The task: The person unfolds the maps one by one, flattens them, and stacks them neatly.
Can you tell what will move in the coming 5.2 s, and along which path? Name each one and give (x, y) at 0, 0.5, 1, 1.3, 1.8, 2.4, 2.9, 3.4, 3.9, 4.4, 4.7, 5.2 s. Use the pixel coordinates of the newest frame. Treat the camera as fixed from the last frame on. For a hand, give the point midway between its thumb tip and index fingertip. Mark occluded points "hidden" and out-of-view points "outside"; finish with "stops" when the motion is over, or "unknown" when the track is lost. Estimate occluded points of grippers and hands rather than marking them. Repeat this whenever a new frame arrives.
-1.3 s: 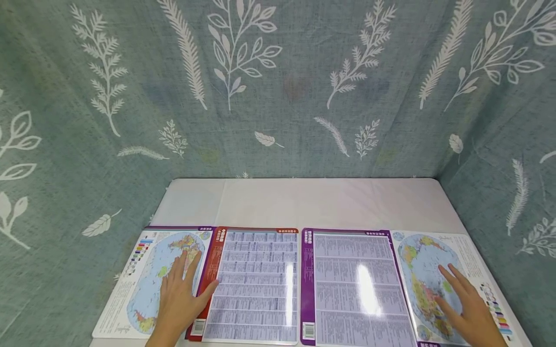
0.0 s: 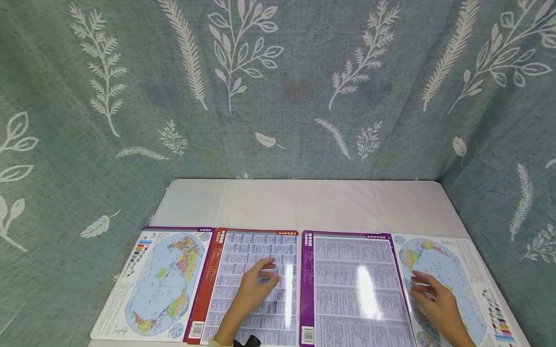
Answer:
purple-edged folding map: (354, 288) (354, 288) (354, 288) (353, 288) (354, 286) (352, 283) (351, 282) (350, 279) (348, 276) stops
left hand: (267, 267) (284, 270) (291, 271) (291, 272) (291, 275) (286, 271) (283, 269) (280, 266) (276, 264) (271, 264) (267, 264) (261, 264)
right hand: (398, 278) (393, 277) (390, 278) (388, 277) (389, 274) (389, 285) (387, 284) (391, 284) (392, 280) (392, 276) (396, 277) (402, 277)

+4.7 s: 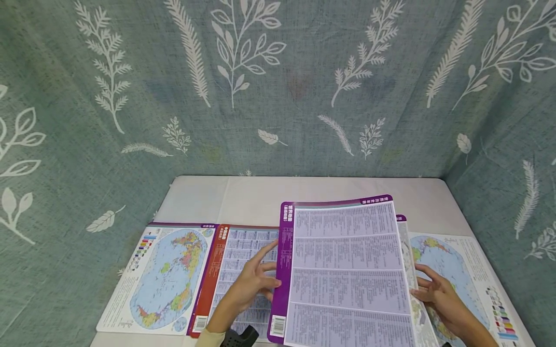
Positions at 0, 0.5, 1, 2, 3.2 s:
purple-edged folding map: (347, 272) (347, 271) (346, 271) (345, 269) (336, 267)
left hand: (269, 260) (263, 260) (256, 259) (239, 259) (223, 259)
right hand: (398, 274) (405, 274) (411, 274) (423, 277) (434, 279)

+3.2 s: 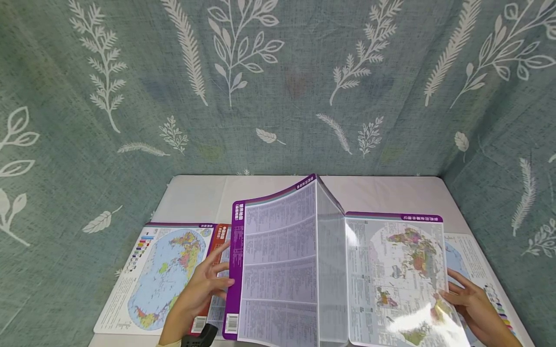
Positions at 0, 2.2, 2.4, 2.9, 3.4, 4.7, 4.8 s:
purple-edged folding map: (335, 266) (325, 246) (325, 245) (328, 236) (327, 226) (329, 206) (329, 204)
left hand: (222, 259) (197, 245) (197, 242) (195, 235) (194, 225) (195, 199) (195, 198)

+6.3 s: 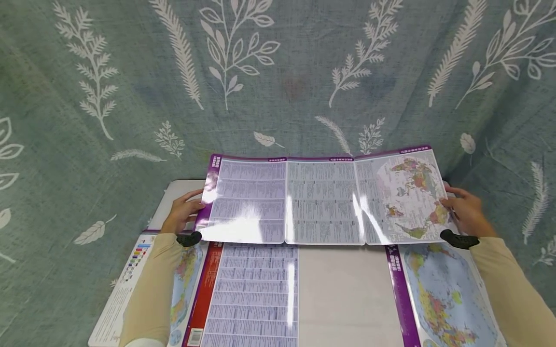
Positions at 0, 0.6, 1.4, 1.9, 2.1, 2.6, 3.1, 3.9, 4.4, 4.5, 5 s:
purple-edged folding map: (323, 200) (323, 208) (321, 213) (321, 215) stops
left hand: (194, 198) (198, 205) (201, 213) (198, 213) (196, 212) (191, 216) (183, 224) (177, 240) (177, 248) (177, 250) (180, 256)
right hand: (428, 193) (424, 203) (414, 214) (413, 215) (411, 212) (404, 207) (395, 211) (381, 220) (367, 229) (363, 232) (344, 243)

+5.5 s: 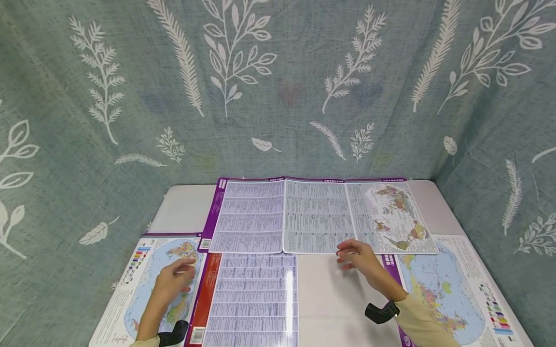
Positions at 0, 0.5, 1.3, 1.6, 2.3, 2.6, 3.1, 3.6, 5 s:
red-edged folding map: (248, 291) (248, 291) (248, 291) (248, 291) (246, 294) (249, 297) (251, 306) (251, 309) (253, 304)
left hand: (186, 264) (190, 269) (196, 273) (196, 274) (195, 274) (194, 283) (195, 301) (195, 309) (194, 299)
right hand: (328, 250) (314, 260) (291, 272) (291, 275) (286, 267) (289, 268) (292, 282) (288, 302) (295, 295)

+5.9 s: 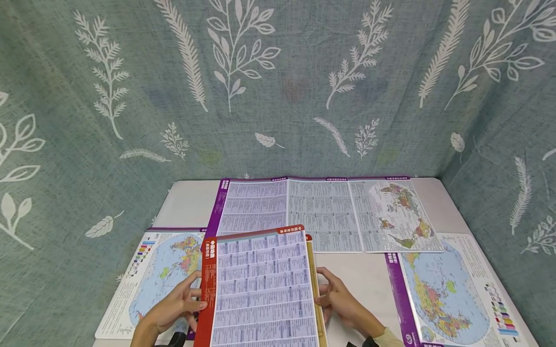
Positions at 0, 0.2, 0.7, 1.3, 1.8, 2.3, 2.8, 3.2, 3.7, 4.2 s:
red-edged folding map: (259, 294) (260, 293) (262, 289) (265, 285) (268, 282) (270, 279) (273, 277) (274, 275) (277, 273) (280, 270)
left hand: (200, 286) (201, 285) (202, 280) (205, 275) (207, 270) (208, 266) (208, 261) (209, 261) (210, 258) (212, 255)
right hand: (303, 285) (304, 283) (308, 280) (311, 277) (316, 274) (320, 269) (325, 266) (329, 262) (333, 260) (337, 257)

